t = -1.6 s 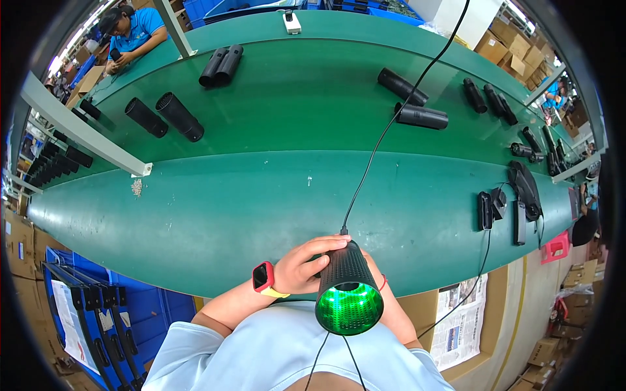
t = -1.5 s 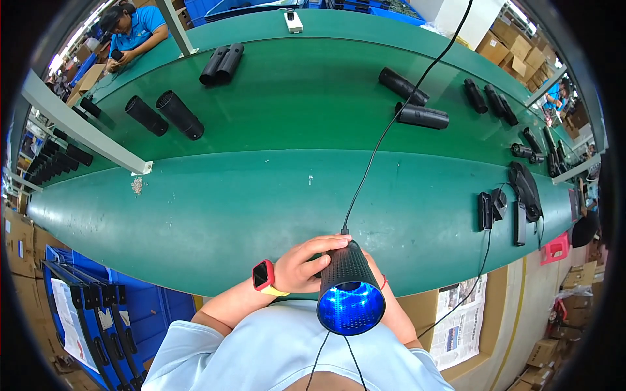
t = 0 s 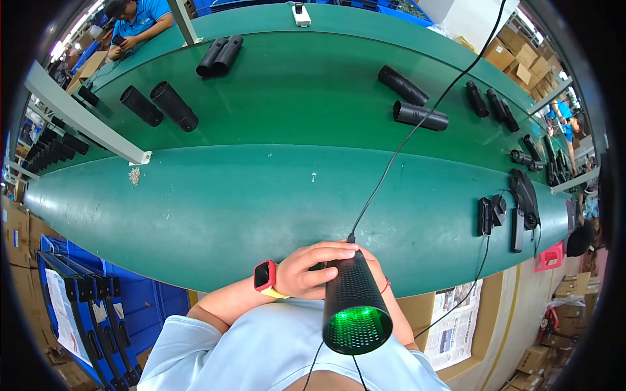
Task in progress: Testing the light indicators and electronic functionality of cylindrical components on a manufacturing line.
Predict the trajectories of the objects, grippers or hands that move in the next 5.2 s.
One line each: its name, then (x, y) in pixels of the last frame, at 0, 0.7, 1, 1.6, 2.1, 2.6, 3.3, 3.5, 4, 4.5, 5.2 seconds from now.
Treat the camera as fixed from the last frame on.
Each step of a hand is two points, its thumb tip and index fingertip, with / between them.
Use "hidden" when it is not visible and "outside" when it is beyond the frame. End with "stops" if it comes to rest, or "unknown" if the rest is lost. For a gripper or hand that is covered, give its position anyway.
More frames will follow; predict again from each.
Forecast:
black perforated cylinder: (355, 301) (360, 298) (357, 290) (312, 221) (304, 223) (316, 220) (232, 97) (228, 94) stops
black perforated cylinder: (421, 116) (421, 116) (421, 116) (421, 116) (421, 116) (421, 116) (421, 116) (421, 116) (457, 119) (441, 120) (322, 205)
black power cable: (423, 121) (419, 123) (419, 119) (485, 160) (498, 161) (363, 96) (433, 100) (430, 102) (416, 103) (424, 100) (452, 120)
right hand: (348, 256)/(336, 242) (348, 263)/(340, 251) (348, 257)/(339, 246) (370, 234)/(364, 220) (426, 229)/(417, 211) (349, 264)/(357, 245) (402, 212)/(397, 212) (404, 213)/(401, 212) (411, 210)/(410, 209) (404, 209)/(403, 203) (337, 263)/(337, 250)

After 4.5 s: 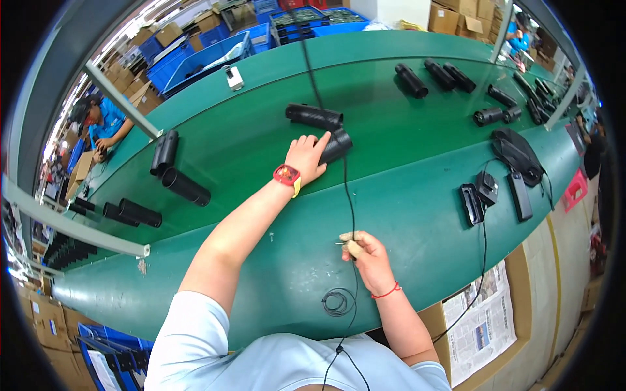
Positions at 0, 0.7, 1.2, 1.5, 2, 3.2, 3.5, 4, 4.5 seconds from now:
black perforated cylinder: (328, 150) (239, 274) (261, 273) (246, 269) (256, 267) (265, 254) (268, 256) (261, 257) (298, 314)
black power cable: (331, 125) (337, 144) (358, 138) (370, 138) (414, 169) (338, 124) (318, 109) (319, 90) (327, 122)
left hand: (320, 163)/(326, 135) (240, 277)/(241, 254) (274, 285)/(251, 254) (264, 281)/(248, 251) (273, 289)/(257, 255) (267, 276)/(255, 239) (294, 306)/(258, 245) (293, 297)/(245, 249) (299, 308)/(291, 279)
right hand: (349, 245)/(347, 240) (283, 316)/(277, 305) (298, 317)/(301, 308) (301, 302)/(302, 296) (310, 307)/(305, 298) (312, 304)/(305, 292) (316, 286)/(304, 285) (306, 283)/(294, 281) (311, 289)/(297, 290)

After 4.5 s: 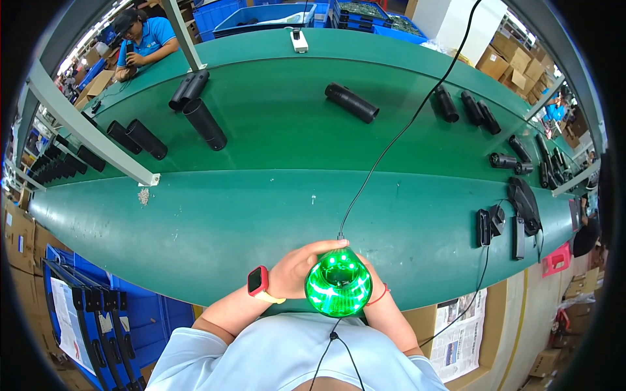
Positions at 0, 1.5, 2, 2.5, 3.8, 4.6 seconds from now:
black perforated cylinder: (338, 281) (341, 300) (344, 301) (348, 302) (351, 308) (348, 308)
left hand: (332, 276)/(339, 244) (332, 281)/(333, 266) (310, 288)/(342, 261) (330, 287)/(334, 265) (333, 292)/(340, 272) (333, 299)/(338, 273)
right hand: (347, 259)/(334, 257) (342, 266)/(330, 263) (336, 270)/(326, 266) (339, 269)/(329, 267) (336, 267)/(325, 266) (341, 277)/(334, 268)

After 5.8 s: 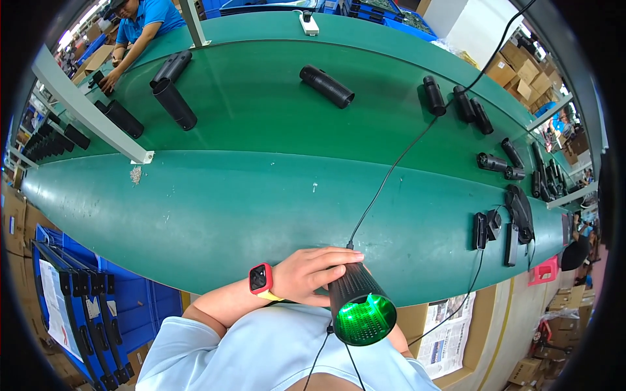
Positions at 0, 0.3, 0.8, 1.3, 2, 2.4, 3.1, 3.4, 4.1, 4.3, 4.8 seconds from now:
black perforated cylinder: (359, 302) (355, 301) (293, 210) (310, 223) (319, 228) (256, 116) (236, 112) stops
black perforated cylinder: (492, 162) (492, 162) (492, 162) (492, 162) (492, 162) (492, 162) (492, 162) (492, 162) (511, 168) (442, 179) (287, 215)
black power cable: (436, 118) (439, 122) (421, 117) (458, 146) (409, 99) (487, 123) (432, 130) (416, 118) (413, 121) (424, 121) (473, 138)
left hand: (342, 291)/(352, 270) (340, 287)/(352, 264) (293, 235)/(302, 200) (299, 231)/(319, 209) (320, 239)/(332, 210) (273, 127)/(260, 113) (423, 153)/(434, 136) (468, 165)/(476, 149) (426, 153)/(428, 156) (365, 190)/(376, 176) (299, 236)/(291, 199)
right hand: (339, 267)/(332, 258) (341, 269)/(333, 260) (346, 266)/(338, 263) (359, 252)/(353, 250) (337, 276)/(343, 269) (424, 220)/(419, 214) (420, 222)/(414, 217) (421, 223)/(416, 218) (420, 221)/(418, 214) (410, 225)/(408, 217) (334, 269)/(334, 253)

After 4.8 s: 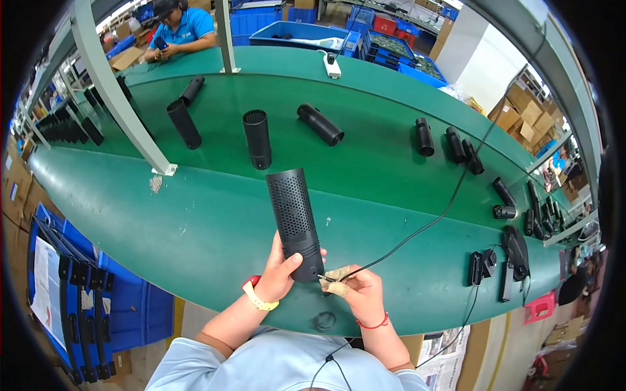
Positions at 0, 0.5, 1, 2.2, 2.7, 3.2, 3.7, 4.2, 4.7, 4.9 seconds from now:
black perforated cylinder: (295, 225) (308, 232) (332, 255) (337, 251) (366, 239) (372, 238) (391, 287) (380, 294) (389, 294) (389, 295)
black power cable: (464, 174) (478, 189) (470, 183) (488, 211) (448, 162) (455, 172) (437, 159) (440, 166) (442, 173) (443, 172)
left hand: (301, 256)/(296, 223) (325, 278)/(312, 234) (337, 298)/(321, 252) (351, 292)/(340, 249) (359, 271)/(354, 234) (371, 289)/(366, 238) (362, 285)/(378, 251) (362, 286)/(378, 263) (369, 283)/(383, 267) (370, 287)/(384, 269)
right hand: (329, 290)/(330, 276) (333, 307)/(337, 297) (341, 306)/(350, 298) (369, 288)/(373, 278) (368, 292)/(363, 282) (378, 286)/(368, 280) (380, 272)/(370, 263) (371, 270)/(362, 266) (377, 272)/(369, 270) (378, 272)/(371, 270)

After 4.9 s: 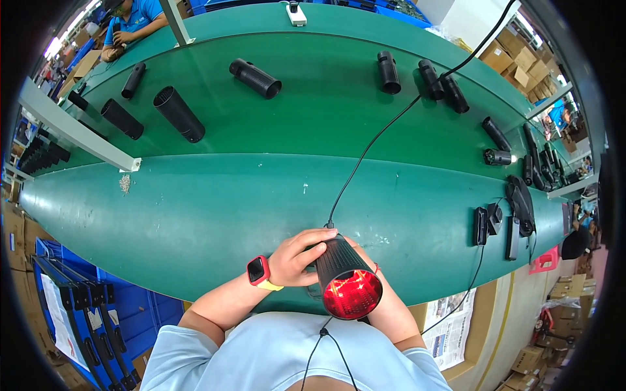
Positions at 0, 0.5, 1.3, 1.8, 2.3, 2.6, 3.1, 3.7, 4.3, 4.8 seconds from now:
black perforated cylinder: (346, 277) (348, 277) (357, 277) (352, 272) (348, 269) (352, 248) (377, 284) (379, 287) (347, 224) (348, 221)
black power cable: (409, 108) (412, 108) (422, 106) (433, 98) (445, 90) (454, 100) (451, 104) (459, 107) (460, 101) (494, 132)
left hand: (329, 263)/(332, 246) (328, 264)/(335, 240) (340, 265)/(344, 247) (344, 272)/(348, 245) (348, 266)/(352, 240) (363, 280)/(366, 244) (365, 283)/(376, 246) (367, 281)/(382, 251) (370, 265)/(356, 213) (353, 246)/(360, 211)
right hand: (338, 244)/(327, 242) (338, 244)/(327, 242) (341, 244)/(331, 241) (350, 249)/(337, 244) (362, 266)/(354, 244) (365, 271)/(360, 251) (372, 268)/(362, 249) (381, 263)/(367, 251) (377, 264)/(368, 251) (397, 249)/(392, 243)

